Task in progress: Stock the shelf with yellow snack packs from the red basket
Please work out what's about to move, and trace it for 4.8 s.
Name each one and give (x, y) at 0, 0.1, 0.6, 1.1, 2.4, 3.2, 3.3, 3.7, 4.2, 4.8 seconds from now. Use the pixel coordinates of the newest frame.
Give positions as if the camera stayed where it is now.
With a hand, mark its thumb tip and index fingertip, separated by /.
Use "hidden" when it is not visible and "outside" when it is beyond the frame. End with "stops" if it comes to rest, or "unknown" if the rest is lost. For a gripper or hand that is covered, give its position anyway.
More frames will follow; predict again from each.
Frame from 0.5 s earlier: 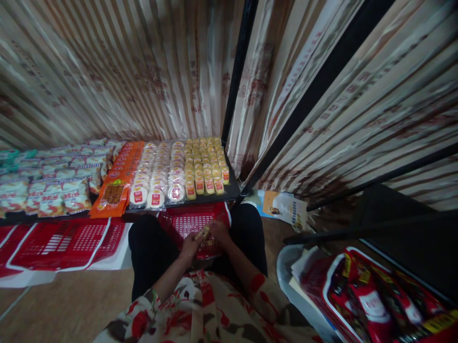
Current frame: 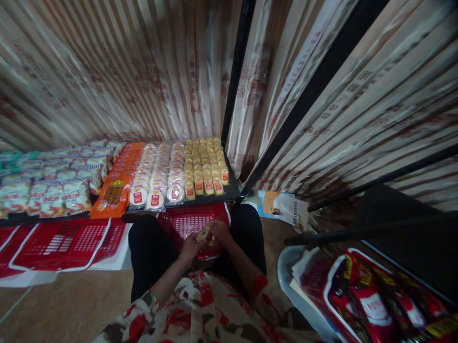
yellow snack pack with red label: (204, 233) (204, 233) (203, 233) (206, 230) (205, 215) (201, 195) (201, 195) (200, 194) (201, 194) (201, 186)
left hand: (206, 241)/(203, 237) (207, 241)/(203, 237) (204, 239)/(201, 235) (200, 235)/(203, 234) (204, 219)/(202, 222) (197, 207)/(197, 201) (197, 206)/(197, 201) (195, 207)/(198, 201) (194, 206)/(198, 200) (201, 191)/(191, 179)
right hand: (211, 227)/(208, 228) (211, 226)/(208, 228) (211, 224)/(208, 225) (213, 223)/(208, 220) (209, 219)/(209, 213) (204, 196)/(204, 191) (204, 196)/(204, 191) (203, 196)/(203, 191) (205, 197)/(204, 192) (216, 187)/(219, 177)

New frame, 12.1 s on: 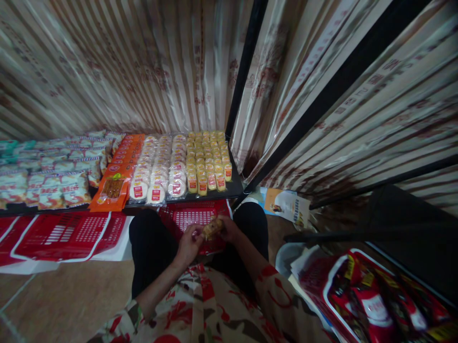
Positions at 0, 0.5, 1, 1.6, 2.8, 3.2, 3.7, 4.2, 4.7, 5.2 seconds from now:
yellow snack pack with red label: (211, 229) (209, 229) (208, 227) (211, 224) (213, 189) (211, 184) stops
left hand: (201, 235)/(204, 230) (205, 242)/(205, 232) (202, 234)/(203, 236) (208, 230)/(207, 234) (210, 203)/(212, 197) (209, 201)/(215, 194) (212, 200)/(215, 192) (212, 198)/(216, 186) stops

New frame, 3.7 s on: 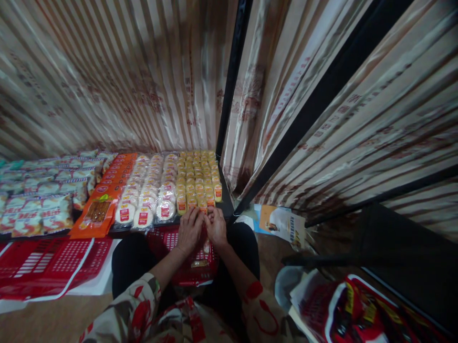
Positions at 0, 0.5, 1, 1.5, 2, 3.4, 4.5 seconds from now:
left hand: (200, 223)/(204, 213) (201, 219)/(205, 207) (200, 218)/(205, 205) (202, 218)/(206, 206) (196, 218)/(194, 204) (199, 208)/(195, 193) (201, 208)/(197, 192)
right hand: (207, 216)/(206, 210) (211, 207)/(212, 198) (210, 207)/(212, 197) (211, 208)/(213, 199) (213, 210)/(217, 198) (203, 195)/(209, 183) (203, 194)/(208, 182)

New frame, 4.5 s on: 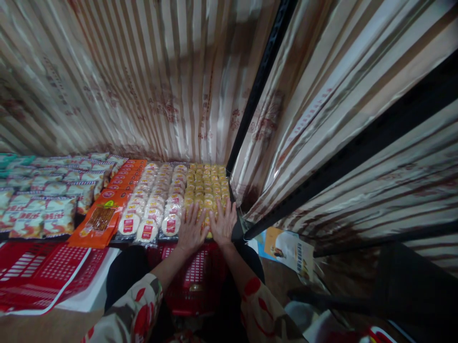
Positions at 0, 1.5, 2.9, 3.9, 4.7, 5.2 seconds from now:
left hand: (208, 227)/(206, 210) (209, 229)/(205, 210) (207, 231)/(205, 213) (205, 235)/(207, 220) (213, 235)/(213, 218) (212, 235)/(212, 218)
right hand: (212, 212)/(218, 200) (215, 208)/(219, 195) (211, 217)/(218, 203) (222, 227)/(222, 219) (229, 215)/(233, 208) (228, 213)/(231, 204)

